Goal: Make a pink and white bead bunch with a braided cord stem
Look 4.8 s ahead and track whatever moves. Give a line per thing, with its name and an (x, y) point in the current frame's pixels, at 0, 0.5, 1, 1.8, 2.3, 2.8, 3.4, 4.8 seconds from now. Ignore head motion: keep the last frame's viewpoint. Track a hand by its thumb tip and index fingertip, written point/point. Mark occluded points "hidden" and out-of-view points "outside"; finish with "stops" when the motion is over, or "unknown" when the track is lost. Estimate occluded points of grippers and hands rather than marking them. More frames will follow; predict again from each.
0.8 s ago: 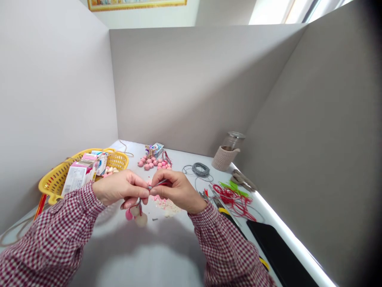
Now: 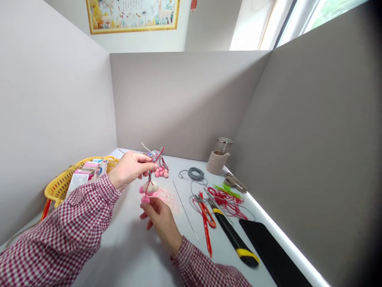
pink and white bead bunch with cord stem: (149, 183) (146, 187) (146, 190) (143, 190) (139, 195) (136, 189) (131, 217) (130, 215)
left hand: (159, 166)/(156, 172) (152, 166)/(152, 170) (156, 166)/(154, 171) (150, 178)/(141, 182) (140, 182)/(138, 181) (136, 182)/(134, 181) (119, 238)/(124, 241) (113, 244)/(123, 243)
right hand: (144, 200)/(144, 204) (156, 191)/(152, 199) (151, 203)/(149, 195) (156, 186)/(152, 183) (155, 187)/(150, 188) (159, 194)/(155, 198) (152, 219)/(149, 226) (125, 236)/(124, 242)

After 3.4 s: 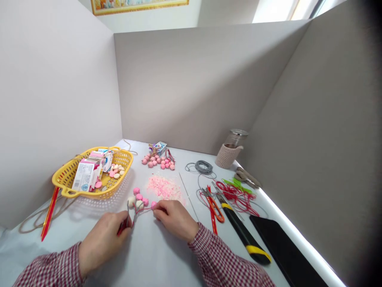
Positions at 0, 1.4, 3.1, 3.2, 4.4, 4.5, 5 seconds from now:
pink and white bead bunch with cord stem: (137, 208) (138, 207) hidden (143, 185) (143, 187) stops
left hand: (125, 227)/(130, 231) (119, 233)/(129, 232) unknown
right hand: (158, 210)/(154, 217) (131, 226)/(130, 232) (165, 175)/(162, 180) (154, 193)/(153, 197) (140, 203)/(139, 205) (140, 204)/(139, 206) (149, 195)/(138, 190)

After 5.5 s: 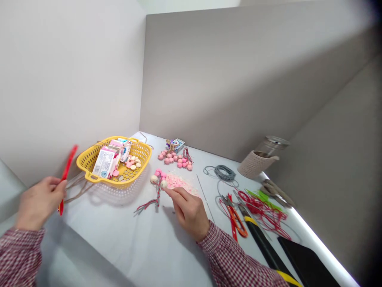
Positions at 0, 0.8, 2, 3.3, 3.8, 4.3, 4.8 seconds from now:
red pull-bow ribbon with gold stripes: (66, 176) (202, 215) (184, 223) stops
left hand: (65, 182)/(63, 188) (196, 200)/(189, 208) (198, 210)/(193, 224) (197, 199)/(192, 215) (197, 198)/(192, 215) (197, 198)/(192, 214) (195, 195)/(192, 215)
right hand: (175, 199)/(163, 190) (201, 192)/(193, 208) (199, 194)/(198, 202) (201, 196)/(194, 194) (200, 196)/(196, 196) (199, 199)/(196, 202) (200, 201)/(198, 204)

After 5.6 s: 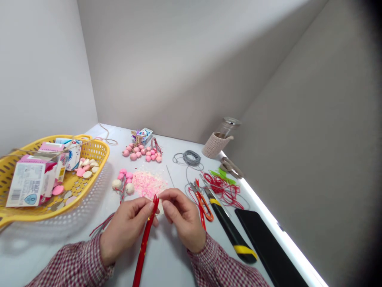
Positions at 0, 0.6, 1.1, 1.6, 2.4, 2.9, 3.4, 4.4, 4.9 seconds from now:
red pull-bow ribbon with gold stripes: (145, 240) (143, 239) (141, 242) (142, 243) (148, 242) (148, 247) (167, 236) (146, 251) (152, 240)
left hand: (157, 202)/(156, 222) (154, 202)/(155, 220) (154, 204)/(154, 219) (155, 204)/(155, 220) (167, 214)/(157, 227) (167, 219)/(157, 232) (166, 218)/(156, 230) (170, 225)/(158, 249) (172, 229)/(157, 253)
right hand: (164, 203)/(158, 201) (164, 204)/(158, 214) (167, 203)/(162, 217) (158, 205)/(157, 207) (163, 199)/(162, 205) (166, 195)/(165, 200) (170, 189)/(169, 192) (169, 188)/(167, 191) (174, 185)/(172, 187)

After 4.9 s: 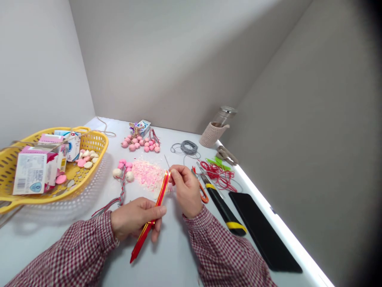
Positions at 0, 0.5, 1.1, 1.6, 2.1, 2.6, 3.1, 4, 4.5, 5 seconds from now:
red pull-bow ribbon with gold stripes: (153, 218) (158, 211) (153, 207) (153, 192) (163, 190) (155, 185) (131, 166) (132, 165) (133, 165) (135, 167)
left hand: (171, 207)/(158, 228) (170, 210)/(159, 233) (164, 193)/(169, 208) (165, 201)/(164, 198) (166, 211)/(164, 199) (160, 190)/(162, 201) (138, 167)/(144, 168) (149, 176)/(152, 179) stops
right hand: (173, 170)/(171, 172) (180, 165)/(178, 167) (181, 164)/(177, 168) (179, 164)/(174, 161) (164, 175)/(160, 183) (178, 165)/(169, 166) (140, 209)/(142, 206) (159, 184)/(156, 184) (159, 184)/(155, 190) (157, 187)/(155, 186)

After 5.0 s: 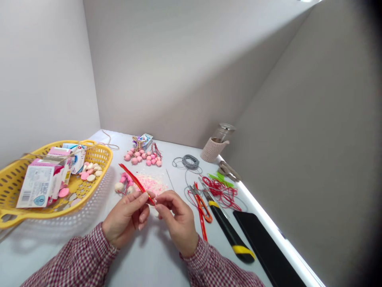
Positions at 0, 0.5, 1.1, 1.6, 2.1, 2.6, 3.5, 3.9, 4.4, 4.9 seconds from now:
red pull-bow ribbon with gold stripes: (137, 183) (136, 179) (135, 178) (135, 180) (131, 187) (161, 209) (142, 234) (139, 239) (142, 236) (147, 235)
left hand: (150, 192)/(156, 198) (153, 196)/(156, 195) (155, 197)/(157, 198) (156, 199)/(157, 198) (155, 196)/(158, 200) (160, 203)/(161, 204) (161, 200)/(159, 216) (159, 199)/(159, 214) (162, 201)/(161, 216) (162, 202)/(165, 216)
right hand: (158, 204)/(156, 203) (160, 201)/(157, 205) (157, 205)/(155, 207) (157, 202)/(156, 207) (158, 201)/(158, 205) (174, 195)/(173, 202) (161, 199)/(158, 200) (162, 197)/(158, 200) stops

